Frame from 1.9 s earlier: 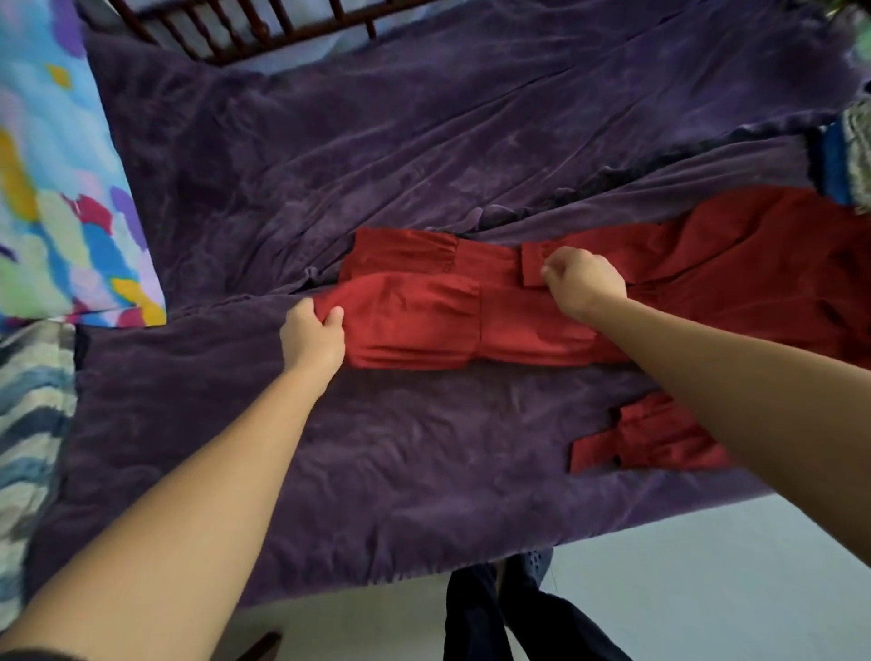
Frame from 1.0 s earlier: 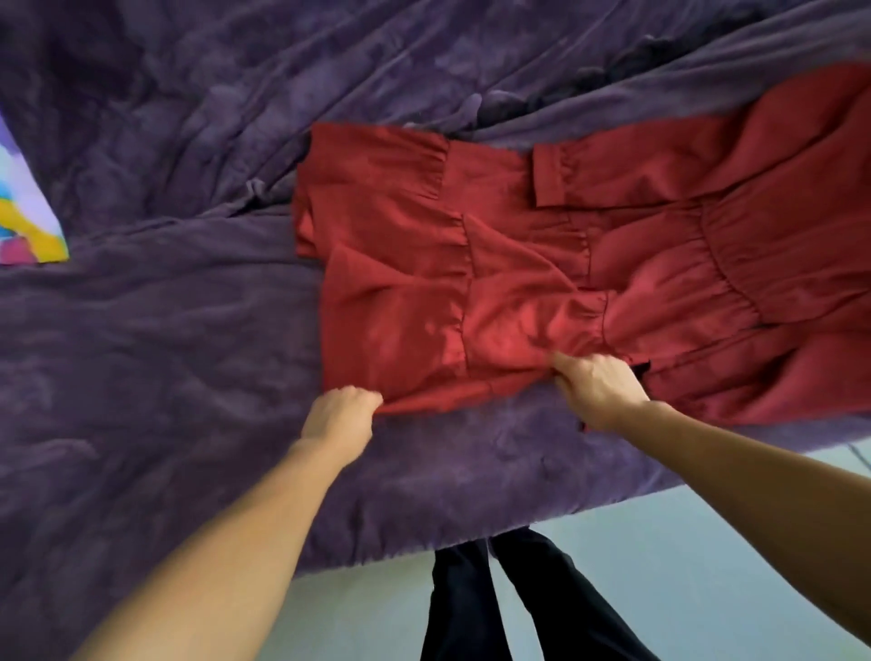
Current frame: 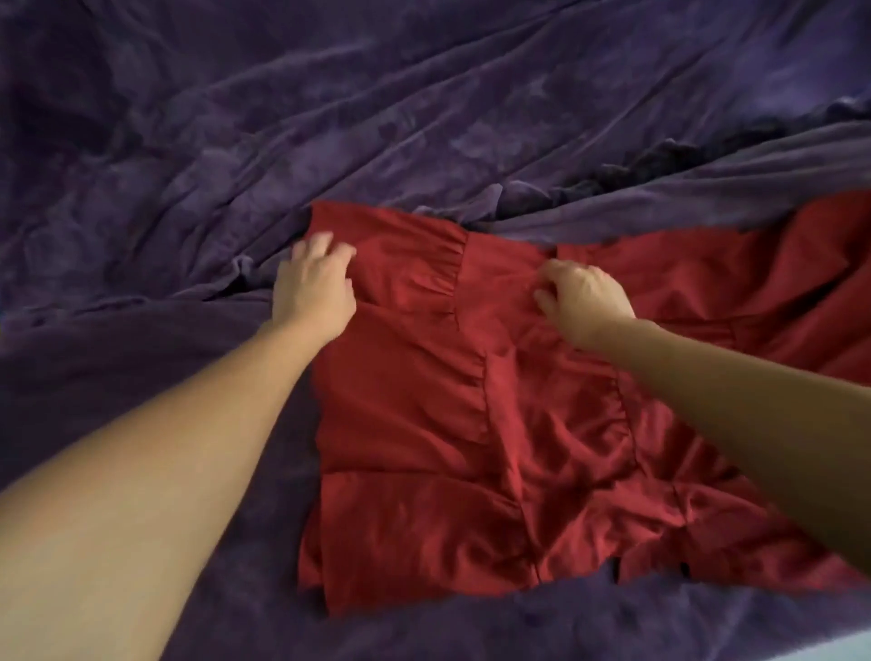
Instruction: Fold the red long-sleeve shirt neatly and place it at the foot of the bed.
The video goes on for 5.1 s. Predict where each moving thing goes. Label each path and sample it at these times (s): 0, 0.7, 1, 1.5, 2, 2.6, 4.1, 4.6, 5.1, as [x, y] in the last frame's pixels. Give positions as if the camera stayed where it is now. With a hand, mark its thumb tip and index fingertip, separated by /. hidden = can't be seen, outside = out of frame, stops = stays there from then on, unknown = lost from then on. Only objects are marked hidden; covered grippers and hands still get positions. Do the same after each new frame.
red long-sleeve dress shirt: [660, 423] [662, 458] [673, 469] [699, 447] [730, 435] [829, 400] [797, 429] [779, 387] [767, 369]
left hand: [347, 279]/[349, 245] [447, 319]/[489, 279] [418, 320]/[432, 301] [401, 518]/[413, 480] [683, 430]/[660, 425] [685, 340]/[698, 317] [675, 398]/[665, 394] [863, 406]/[870, 365] [823, 411]/[826, 372]
right hand: [541, 292]/[542, 279] [571, 342]/[558, 339] [597, 352]/[590, 341] [594, 479]/[573, 473] [790, 404]/[786, 400] outside outside outside outside

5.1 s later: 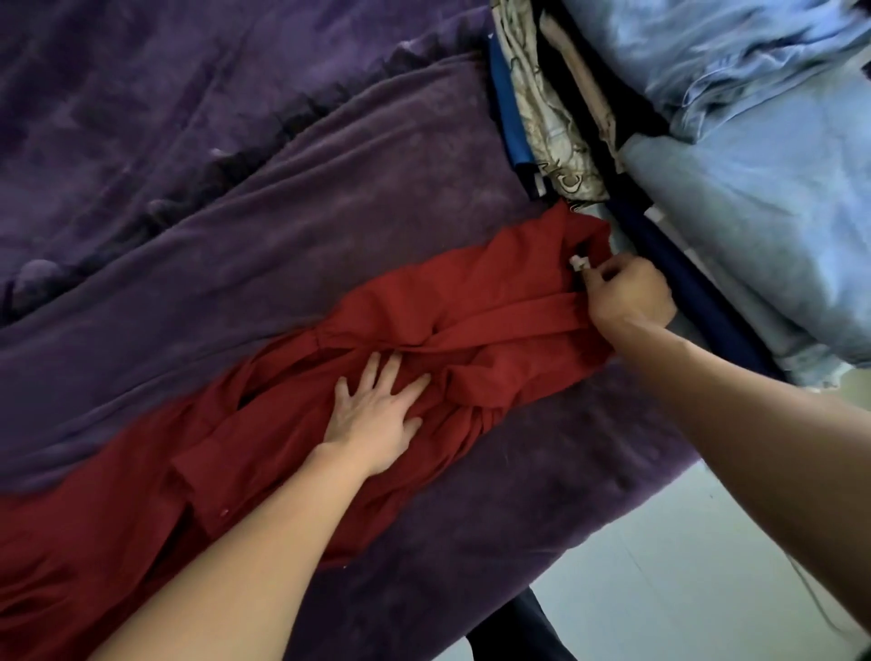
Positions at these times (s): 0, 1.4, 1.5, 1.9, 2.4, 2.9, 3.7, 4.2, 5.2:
red long-sleeve dress shirt: [293, 423] [132, 572] [121, 575] [58, 607] [58, 607] [49, 629] [181, 558] [262, 494] [129, 590]
left hand: [422, 414]/[429, 366] [53, 511]/[86, 497] [53, 538]/[83, 517] [216, 549]/[256, 478] outside outside [165, 503]/[171, 464] [264, 522]/[251, 454] [118, 527]/[108, 464]
right hand: [587, 269]/[597, 275] [270, 562]/[260, 498] [266, 591]/[269, 512] [311, 430]/[319, 372] [155, 512]/[162, 464] outside [396, 409]/[427, 379] [364, 402]/[384, 389] [140, 657]/[200, 568]

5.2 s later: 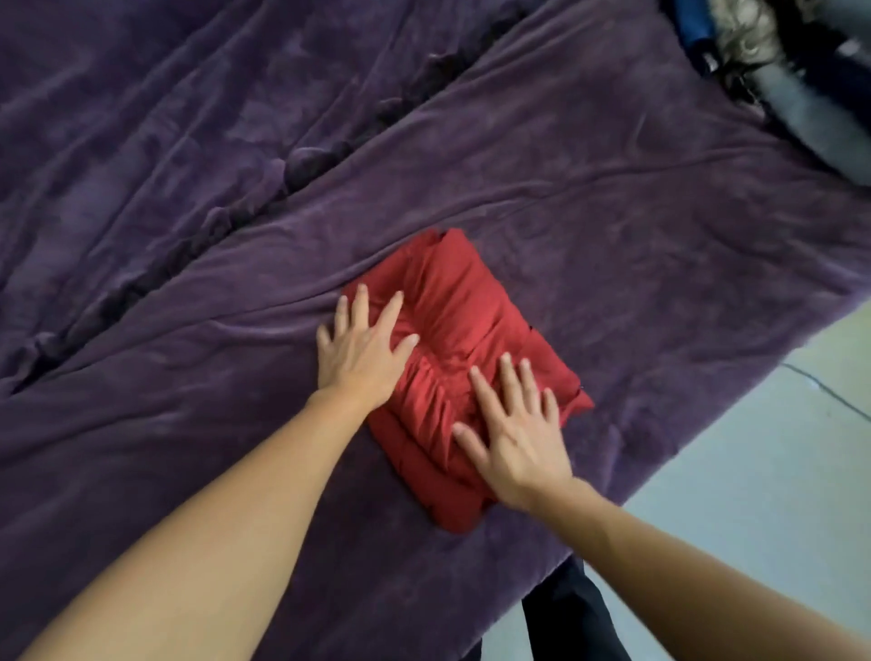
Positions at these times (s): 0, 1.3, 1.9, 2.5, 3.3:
red long-sleeve dress shirt: [449, 368] [823, 287] outside outside outside
left hand: [413, 337]/[394, 291] [707, 240]/[717, 164] outside outside outside
right hand: [458, 428]/[478, 373] [835, 332]/outside outside outside outside

